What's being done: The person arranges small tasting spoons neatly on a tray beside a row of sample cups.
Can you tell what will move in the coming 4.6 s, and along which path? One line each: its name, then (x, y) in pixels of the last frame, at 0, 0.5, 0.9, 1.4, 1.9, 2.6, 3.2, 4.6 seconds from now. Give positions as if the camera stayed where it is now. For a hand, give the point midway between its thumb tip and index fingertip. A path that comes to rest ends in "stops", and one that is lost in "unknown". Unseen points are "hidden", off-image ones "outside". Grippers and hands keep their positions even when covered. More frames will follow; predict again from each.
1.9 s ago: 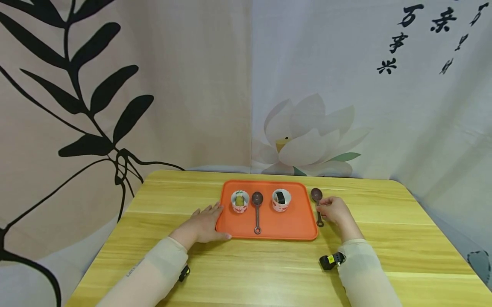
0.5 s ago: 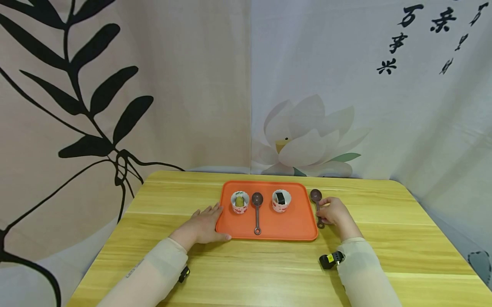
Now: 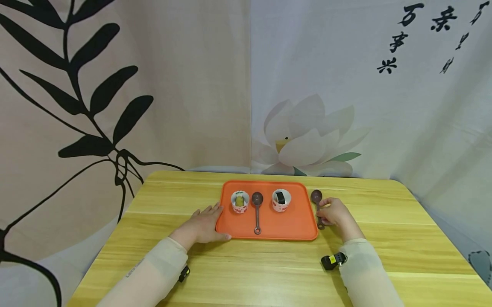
small brown plastic spoon: (318, 208) (319, 209) (320, 208) (322, 208) (321, 205) (316, 204) (310, 205) (299, 212)
right hand: (314, 210) (314, 211) (315, 211) (317, 210) (316, 207) (311, 207) (305, 207) (295, 213)

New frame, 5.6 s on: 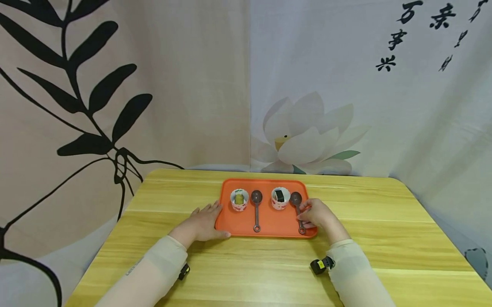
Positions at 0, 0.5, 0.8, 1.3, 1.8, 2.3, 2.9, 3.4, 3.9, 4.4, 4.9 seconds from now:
right hand: (294, 214) (295, 214) (294, 214) (295, 214) (296, 213) (299, 211) (304, 212) (311, 212) (324, 209) (332, 202) (335, 193)

